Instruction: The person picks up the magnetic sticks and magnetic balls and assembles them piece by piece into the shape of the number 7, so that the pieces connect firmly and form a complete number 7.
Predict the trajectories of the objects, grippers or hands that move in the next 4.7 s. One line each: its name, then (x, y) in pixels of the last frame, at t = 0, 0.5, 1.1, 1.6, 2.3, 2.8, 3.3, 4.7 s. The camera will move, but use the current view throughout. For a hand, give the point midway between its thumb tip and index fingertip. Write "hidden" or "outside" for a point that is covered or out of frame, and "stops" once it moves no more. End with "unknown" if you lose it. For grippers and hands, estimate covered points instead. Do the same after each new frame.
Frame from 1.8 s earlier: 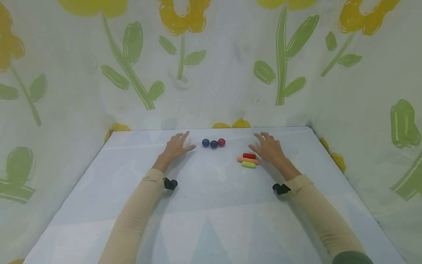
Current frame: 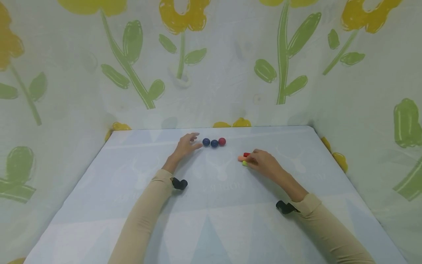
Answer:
dark blue magnetic ball: (206, 142) (206, 142) (206, 142) (206, 141) (203, 143) (205, 148) (208, 150) (210, 151)
left hand: (199, 139) (201, 140) (205, 141) (205, 141) (202, 143) (204, 148) (208, 151) (209, 152)

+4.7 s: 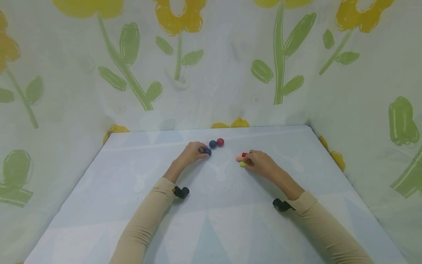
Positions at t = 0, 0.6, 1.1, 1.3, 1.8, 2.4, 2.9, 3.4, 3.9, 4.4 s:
lime green magnetic stick: (243, 164) (241, 164) (237, 158) (234, 155) (226, 153) (224, 152) (221, 152) (219, 153) stops
right hand: (244, 166) (242, 165) (237, 160) (232, 157) (224, 154) (222, 152) (219, 153) stops

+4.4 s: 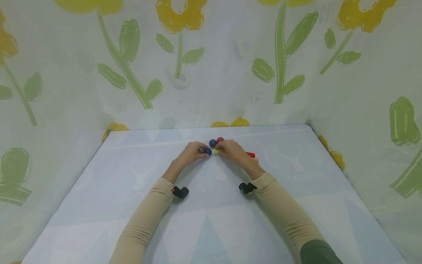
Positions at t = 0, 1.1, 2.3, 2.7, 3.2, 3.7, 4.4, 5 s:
right hand: (216, 152) (214, 152) (225, 148) (224, 145) (221, 141) stops

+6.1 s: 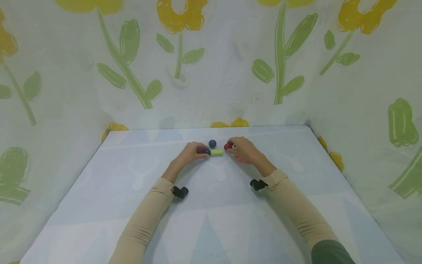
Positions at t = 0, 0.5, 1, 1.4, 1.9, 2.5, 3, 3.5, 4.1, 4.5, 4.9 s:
right hand: (226, 149) (227, 150) (228, 151) (227, 151) (227, 152) (226, 152) (226, 152) (225, 153) (231, 152) (238, 157) (240, 160)

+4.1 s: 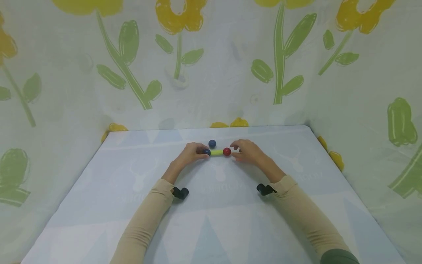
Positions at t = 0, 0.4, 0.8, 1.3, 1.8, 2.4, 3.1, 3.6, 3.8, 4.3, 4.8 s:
right hand: (230, 152) (237, 157) (240, 160) (243, 161) (243, 160) (242, 159) (240, 159) (237, 161) stops

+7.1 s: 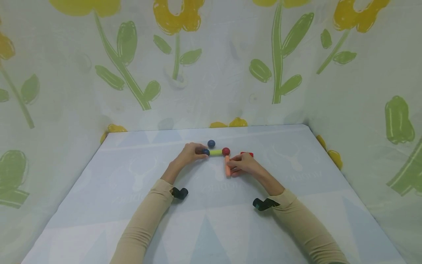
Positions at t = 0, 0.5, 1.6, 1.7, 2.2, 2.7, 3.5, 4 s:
left hand: (206, 154) (206, 153) (207, 153) (206, 153) (206, 153) (204, 154) (212, 162) (221, 162)

